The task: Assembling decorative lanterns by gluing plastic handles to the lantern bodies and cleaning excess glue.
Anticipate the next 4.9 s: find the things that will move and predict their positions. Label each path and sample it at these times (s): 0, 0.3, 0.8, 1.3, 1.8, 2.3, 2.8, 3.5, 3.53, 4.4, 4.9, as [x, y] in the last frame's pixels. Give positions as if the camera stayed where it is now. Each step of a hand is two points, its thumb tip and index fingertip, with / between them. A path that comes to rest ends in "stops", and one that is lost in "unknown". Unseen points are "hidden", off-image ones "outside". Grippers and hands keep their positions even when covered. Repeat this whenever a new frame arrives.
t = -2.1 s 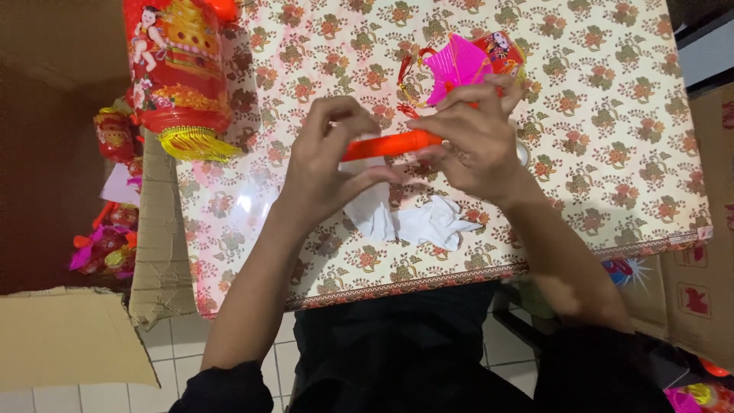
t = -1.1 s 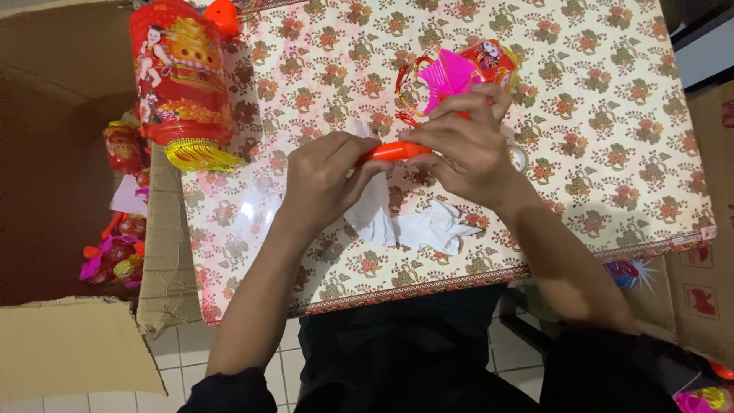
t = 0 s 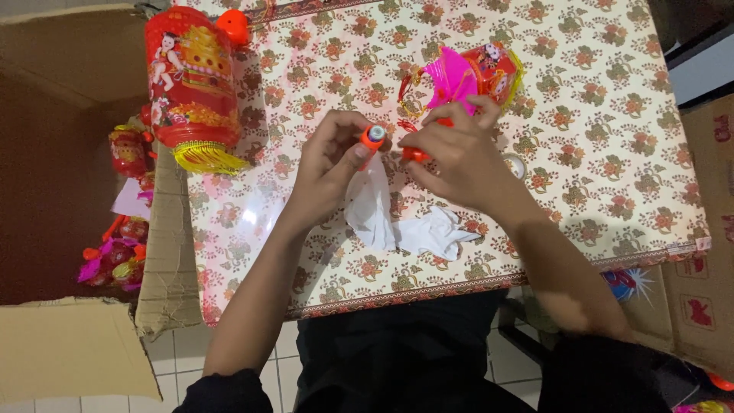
orange plastic handle tube: [370, 140] [376, 147] [398, 168] [421, 185] [443, 201] [407, 189] [420, 190] [365, 146] [360, 143] [330, 147] [349, 148]
orange handle cap: [414, 154] [399, 162] [390, 153] [390, 153] [390, 153] [390, 153] [390, 153] [390, 153] [390, 153] [383, 145] [404, 131]
blue and white battery: [376, 133] [387, 142] [413, 163] [521, 182] [508, 169] stops
blue and white battery: hidden hidden hidden hidden hidden hidden [470, 208] [510, 168] stops
left hand: [370, 143]/[374, 125] [384, 156]/[380, 129] [407, 177]/[403, 153] [426, 193]/[425, 171] [441, 206]/[454, 191] [443, 207]/[460, 208] [428, 194]/[449, 188] [368, 154]/[355, 130] [363, 153]/[351, 127] [352, 154]/[344, 138] [356, 153]/[356, 139]
right hand: [406, 160]/[406, 145] [407, 164]/[405, 145] [412, 173]/[416, 156] [539, 186]/[545, 173] [513, 189]/[513, 183] [449, 224]/[451, 203] [486, 218]/[485, 202] [515, 185]/[519, 168] [517, 185]/[520, 166] [376, 159]/[388, 146] [392, 143]/[405, 118]

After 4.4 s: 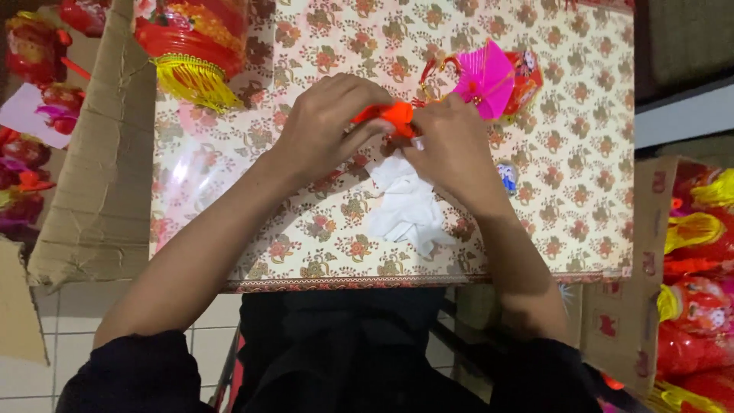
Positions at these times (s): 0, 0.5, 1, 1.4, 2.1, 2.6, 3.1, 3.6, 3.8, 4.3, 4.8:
orange plastic handle tube: [373, 114] [391, 120] [395, 130] [400, 131] [395, 136] [391, 143] [388, 132] [392, 119] [389, 121] [392, 110] [401, 113]
orange handle cap: [405, 126] [444, 118] [429, 132] [426, 133] [423, 137] [412, 145] [435, 140] [441, 135] [447, 136] [450, 136] [457, 136]
left hand: [396, 127]/[390, 108] [398, 127]/[401, 112] [394, 137]/[393, 132] [393, 138]/[392, 134] [396, 144]/[395, 134] [391, 138]/[394, 135] [394, 152]/[386, 114] [396, 120]/[403, 90] [399, 128]/[401, 75] [383, 100]/[376, 86] [372, 92]/[388, 79]
right hand: [396, 139]/[410, 130] [429, 126]/[450, 105] [420, 137]/[425, 119] [419, 137]/[424, 121] [413, 147]/[418, 124] [409, 148]/[412, 136] [419, 151]/[424, 129] [429, 145]/[438, 122] [433, 144]/[444, 122] [439, 144]/[452, 124] [446, 144]/[458, 122]

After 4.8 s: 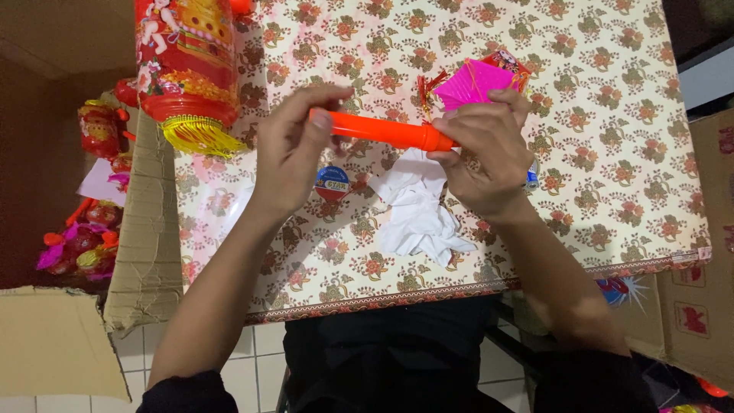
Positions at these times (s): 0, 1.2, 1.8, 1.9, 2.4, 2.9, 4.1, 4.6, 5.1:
small red lantern with pink top: [485, 83] [485, 83] [483, 78] [470, 80] [451, 76] [399, 116] [361, 92] [359, 89] [384, 120]
orange plastic handle tube: [372, 128] [378, 142] [347, 91] [338, 89] [333, 101] [330, 106] [294, 89] [294, 85] [329, 115]
orange handle cap: [439, 139] [439, 142] [389, 73] [377, 63] [343, 58] [307, 57] [253, 47] [256, 43] [299, 82]
white wiping cloth: [417, 210] [417, 210] [417, 210] [417, 210] [417, 210] [417, 210] [414, 209] [402, 181] [431, 106]
left hand: [333, 116]/[351, 99] [371, 144]/[370, 133] [326, 103]/[326, 98] [323, 99]/[324, 87] [358, 121]/[339, 102] [362, 143]/[364, 118] [346, 118]/[329, 76] [342, 118]/[329, 79] [390, 166]/[369, 128]
right hand: [427, 150]/[436, 125] [428, 144]/[433, 131] [524, 78]/[506, 61] [510, 84]/[503, 48] [428, 119]/[481, 45] [439, 145]/[445, 115] [410, 182]/[410, 166] [435, 187]/[411, 176] [424, 158]/[421, 118]

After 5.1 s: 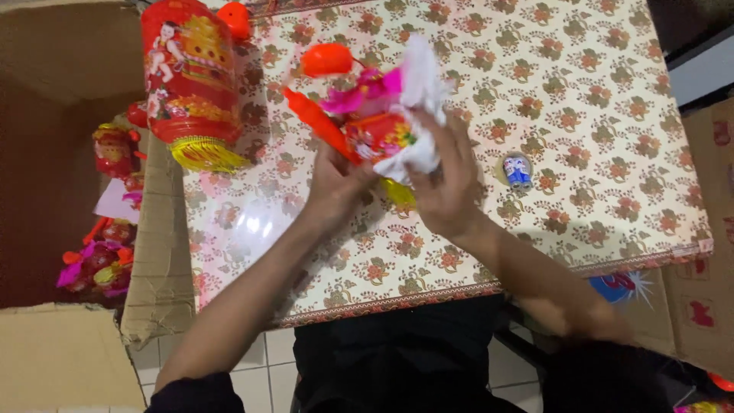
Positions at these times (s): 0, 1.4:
small red lantern with pink top: [378, 130] [398, 138]
orange plastic handle tube: [325, 128] [344, 129]
orange handle cap: [295, 100] [325, 97]
white wiping cloth: [420, 115] [433, 157]
left hand: [383, 174]/[364, 138] [369, 151]/[385, 118]
right hand: [414, 164]/[410, 127] [436, 151]/[440, 144]

